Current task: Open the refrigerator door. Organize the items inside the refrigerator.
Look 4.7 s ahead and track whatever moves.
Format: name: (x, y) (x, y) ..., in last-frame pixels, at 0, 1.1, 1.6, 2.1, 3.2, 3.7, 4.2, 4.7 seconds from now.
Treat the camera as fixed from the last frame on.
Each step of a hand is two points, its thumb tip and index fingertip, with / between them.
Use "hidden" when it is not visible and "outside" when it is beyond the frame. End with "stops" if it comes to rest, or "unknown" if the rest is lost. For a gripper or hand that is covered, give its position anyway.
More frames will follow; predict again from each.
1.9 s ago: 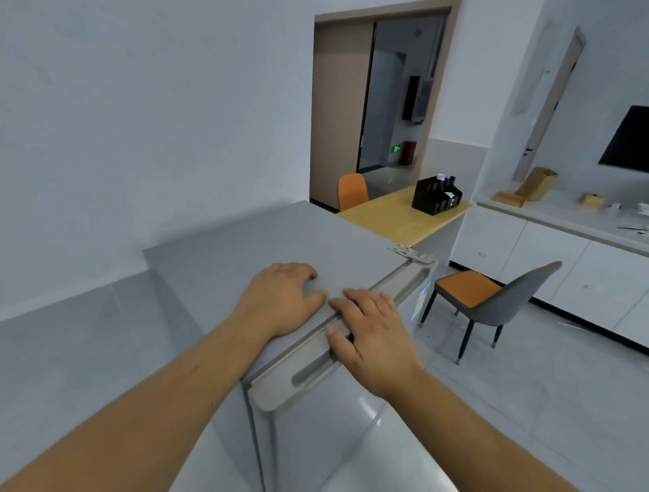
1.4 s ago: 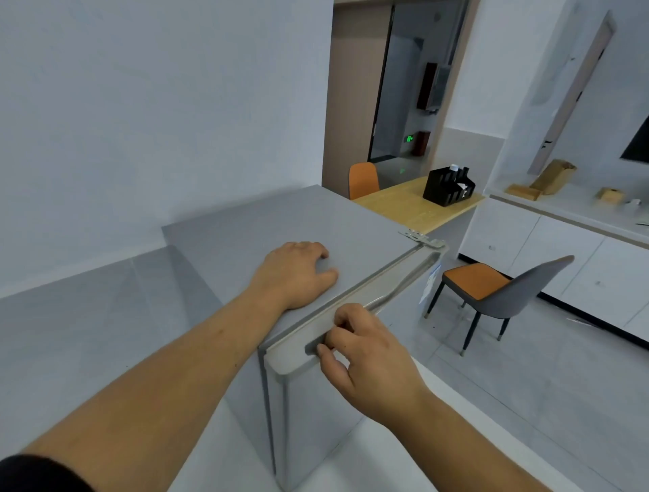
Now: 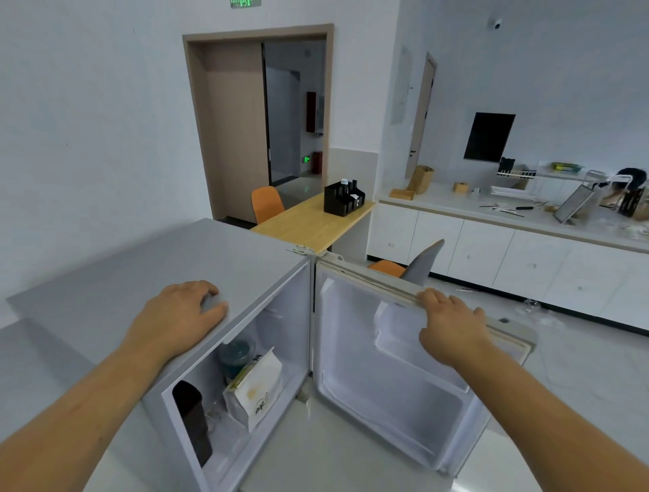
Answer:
mini refrigerator door: (406, 370) (400, 334) stops
white carton with yellow label: (253, 390) (271, 380) (252, 375) (273, 351) (264, 345) stops
small clear plastic cup: hidden hidden hidden hidden hidden hidden (251, 397) (255, 384)
left hand: (224, 300)/(216, 292) (283, 405)/(267, 390) (264, 399)/(248, 402) (300, 382)/(283, 365) (243, 378)/(247, 380) (246, 404)/(248, 405) (237, 400)/(220, 399) (245, 412)/(243, 403)
right hand: (433, 328)/(421, 297) (284, 380)/(288, 374) (250, 368)/(256, 375) (272, 333)/(273, 335) (241, 390)/(244, 349) (248, 418)/(253, 377) (249, 414)/(247, 391) (244, 386)/(256, 373)

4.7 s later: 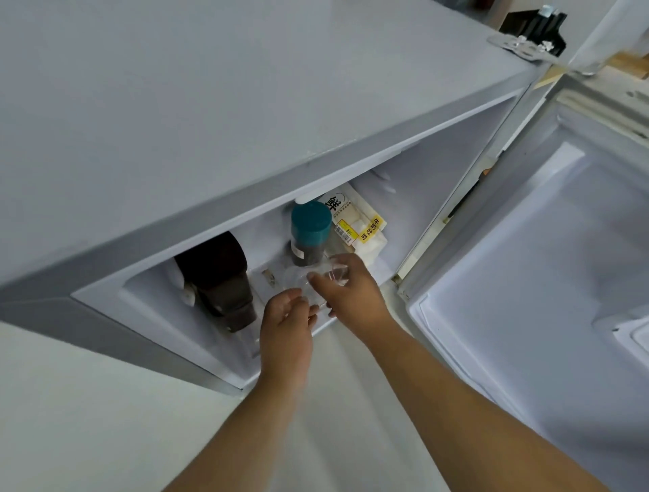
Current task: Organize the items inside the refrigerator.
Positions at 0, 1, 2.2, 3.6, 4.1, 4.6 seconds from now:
dark brown lidded container: (215, 269) (215, 269) (277, 245) (283, 263) stops
dark brown lidded container: (235, 312) (235, 312) (235, 312) (215, 288) (234, 277) (243, 278)
small clear plastic cup: (327, 277) (323, 272) hidden (324, 268) (324, 268) (346, 283)
left hand: (302, 305)/(302, 292) (297, 289)/(304, 288) (297, 259)/(310, 261) unknown
right hand: (311, 272)/(331, 258) (326, 285)/(334, 250) (303, 233)/(313, 255) (243, 303)/(225, 271) (236, 305)/(227, 277) (296, 280)/(291, 256)

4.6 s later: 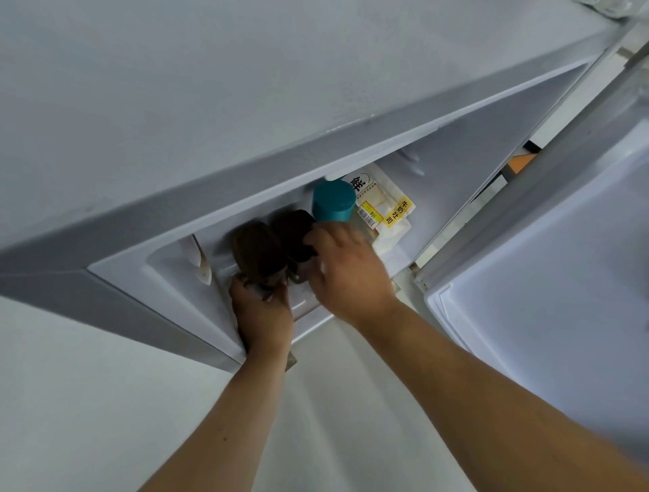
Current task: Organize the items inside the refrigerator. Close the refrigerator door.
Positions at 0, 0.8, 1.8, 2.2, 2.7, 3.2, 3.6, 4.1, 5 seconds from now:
mini refrigerator door: (563, 274) (563, 274) (563, 274) (563, 274) (563, 274) (563, 274) (563, 274) (563, 274) outside
dark brown lidded container: (259, 259) (265, 276) stops
small clear plastic cup: (367, 269) (406, 298) (404, 436) (247, 468) (174, 442) (184, 443) hidden hidden hidden
small clear plastic cup: hidden (361, 279) (313, 425) (172, 456) (145, 433) hidden hidden hidden hidden
left hand: (280, 282)/(257, 272) (363, 302)/(355, 248) (324, 469)/(318, 383) outside/(171, 416) (134, 468)/(147, 400) (155, 456)/(155, 392) (247, 459)/(245, 380) outside (403, 38)/(385, 26)
right hand: (315, 263)/(310, 239) (398, 305)/(415, 272) (390, 455)/(401, 391) (239, 489)/(247, 420) (175, 453)/(184, 401) (182, 462)/(197, 405) (266, 457)/(297, 372) unknown

